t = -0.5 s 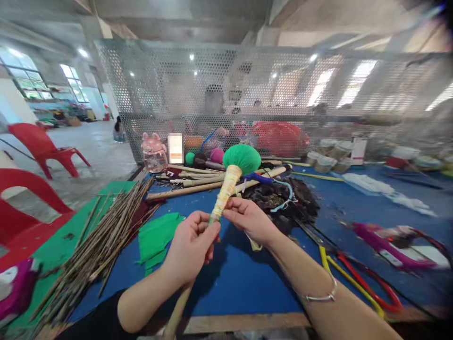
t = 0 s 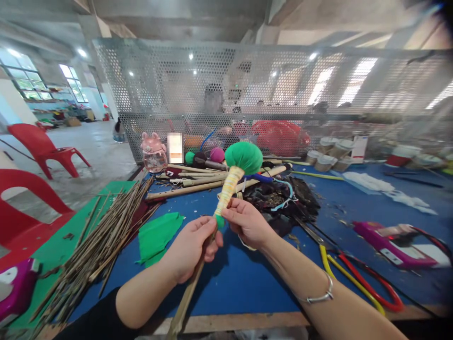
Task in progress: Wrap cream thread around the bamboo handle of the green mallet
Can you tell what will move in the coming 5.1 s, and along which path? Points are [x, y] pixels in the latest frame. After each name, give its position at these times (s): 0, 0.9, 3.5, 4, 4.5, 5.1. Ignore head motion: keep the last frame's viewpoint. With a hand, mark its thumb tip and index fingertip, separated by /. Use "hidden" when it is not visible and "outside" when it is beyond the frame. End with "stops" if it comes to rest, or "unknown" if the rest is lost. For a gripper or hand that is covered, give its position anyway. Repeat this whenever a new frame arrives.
green-headed bamboo mallet: [217, 222] [184, 222] [170, 218] [168, 217] [170, 218] [173, 214]
stick spool of cream thread: [260, 246] [260, 246] [340, 222] stops
loose cream thread: [244, 243] [245, 263] [260, 212] [291, 203] [208, 321] [228, 250]
left hand: [221, 219]/[219, 230] [197, 200]/[195, 208] [181, 189]/[183, 194] [179, 186]/[182, 193] [180, 187]/[181, 196] [184, 190]/[186, 199]
right hand: [221, 209]/[221, 209] outside [326, 221]/[336, 207] [336, 206]/[330, 219] [297, 300]/[276, 268] [213, 193]/[215, 185]

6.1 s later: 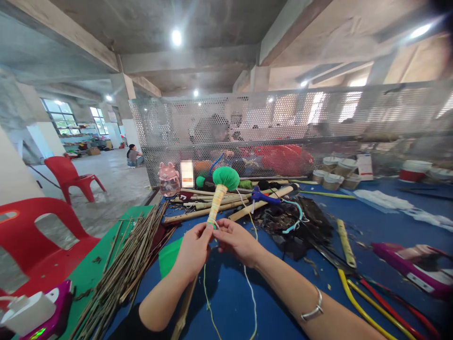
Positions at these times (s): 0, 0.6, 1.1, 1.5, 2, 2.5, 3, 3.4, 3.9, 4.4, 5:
green-headed bamboo mallet: [207, 234] [212, 237] [218, 237] [222, 235] [221, 237] [222, 240] [222, 243] stops
loose cream thread: [246, 274] [246, 271] [246, 270] [247, 272] [246, 273] [246, 273] [246, 272] [246, 270] [245, 267] stops
left hand: [216, 225]/[216, 229] [219, 227]/[214, 234] [229, 236]/[218, 234] [228, 235]/[224, 236] [227, 234]/[225, 238] [229, 236]/[226, 241] [226, 233]/[227, 244] [228, 235]/[223, 244] [228, 235]/[224, 244] [230, 237]/[226, 244] [240, 253]/[223, 262]
right hand: [214, 230]/[214, 228] [223, 219]/[225, 222] [223, 221]/[223, 222] [225, 223]/[224, 226] [225, 226]/[222, 227] [226, 228]/[223, 230] [229, 227]/[223, 225] [230, 227]/[223, 224] [229, 227]/[222, 225] [227, 223]/[223, 221] [228, 222]/[223, 222]

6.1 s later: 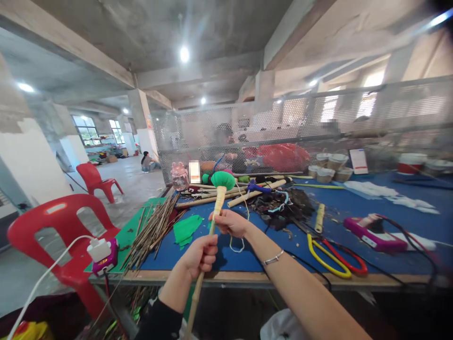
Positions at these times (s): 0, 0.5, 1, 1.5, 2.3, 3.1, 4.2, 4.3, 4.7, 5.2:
green-headed bamboo mallet: [211, 232] [207, 234] [206, 233] [206, 236] [207, 232] [206, 238] [206, 240] stops
loose cream thread: [242, 240] [239, 247] [236, 244] [242, 215] [243, 214] [240, 209] [230, 205] stops
left hand: [219, 234]/[211, 244] [218, 237]/[210, 245] [217, 238]/[210, 244] [215, 237]/[208, 248] [212, 232]/[209, 237] [210, 232]/[209, 236] [210, 232]/[203, 225] stops
right hand: [214, 217]/[212, 219] [211, 219]/[209, 221] [210, 221]/[209, 221] [211, 222]/[208, 221] [213, 216]/[214, 218] [209, 221]/[211, 222] [208, 223]/[213, 223] [208, 223]/[213, 222] [209, 224]/[212, 224] [208, 226]/[211, 227]

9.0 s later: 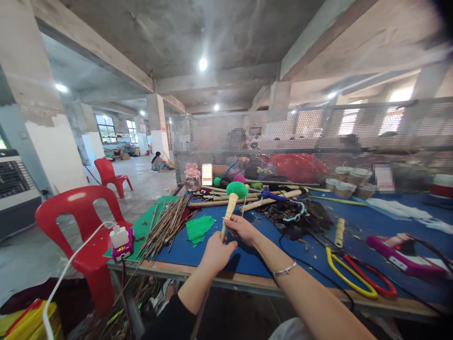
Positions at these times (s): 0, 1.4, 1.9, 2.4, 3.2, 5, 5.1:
green-headed bamboo mallet: [222, 236] [220, 246] [221, 237] [220, 239] [218, 238] hidden [222, 205]
left hand: [235, 242]/[227, 242] [225, 233]/[225, 234] [234, 232]/[228, 238] [237, 245]/[227, 241] [227, 240]/[223, 248] unknown
right hand: [225, 220]/[227, 223] [227, 218]/[229, 222] [227, 215]/[225, 219] [223, 220]/[225, 223] [224, 225]/[221, 226] [225, 277]/[207, 265] [221, 277]/[203, 272]

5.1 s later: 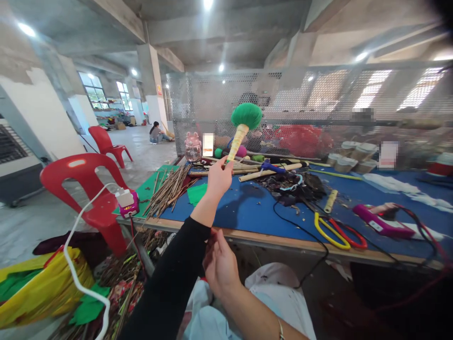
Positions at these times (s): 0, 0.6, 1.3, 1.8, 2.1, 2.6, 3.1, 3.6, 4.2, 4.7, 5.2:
green-headed bamboo mallet: [224, 173] [219, 195] [211, 196] [206, 196] [209, 199] [211, 201] [214, 204] stops
loose cream thread: hidden hidden [251, 179] [236, 175] [240, 176] [241, 174] [241, 176] [243, 176] [242, 176] stops
left hand: [232, 163]/[232, 157] [231, 183]/[231, 178] unknown
right hand: [219, 231]/[203, 228] [201, 266]/[207, 280] [240, 187]/[229, 186] [219, 188]/[223, 196] [220, 192]/[227, 201] [217, 190]/[214, 187] [220, 189]/[217, 191] [223, 187]/[223, 189] stops

